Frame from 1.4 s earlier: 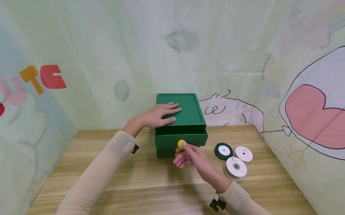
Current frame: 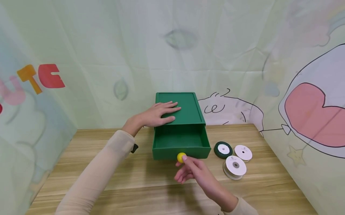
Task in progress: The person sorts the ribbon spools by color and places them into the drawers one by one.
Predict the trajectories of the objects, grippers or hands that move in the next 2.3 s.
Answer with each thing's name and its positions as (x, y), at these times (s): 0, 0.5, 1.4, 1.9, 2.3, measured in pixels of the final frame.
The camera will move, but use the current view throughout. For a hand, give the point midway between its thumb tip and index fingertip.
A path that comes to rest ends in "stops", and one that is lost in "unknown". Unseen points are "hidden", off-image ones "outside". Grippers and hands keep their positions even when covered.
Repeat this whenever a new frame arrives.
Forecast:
right hand: (172, 159) (175, 162) (174, 167) stops

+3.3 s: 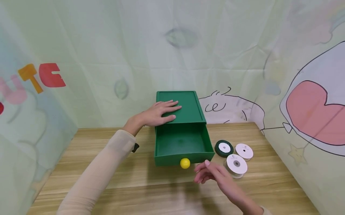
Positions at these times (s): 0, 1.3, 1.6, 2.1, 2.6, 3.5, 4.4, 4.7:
right hand: (192, 164) (220, 150) (220, 153) (220, 159) (221, 167) (223, 168) stops

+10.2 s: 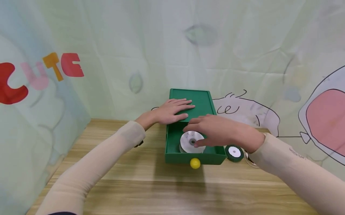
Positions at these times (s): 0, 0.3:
right hand: (182, 139) (191, 133)

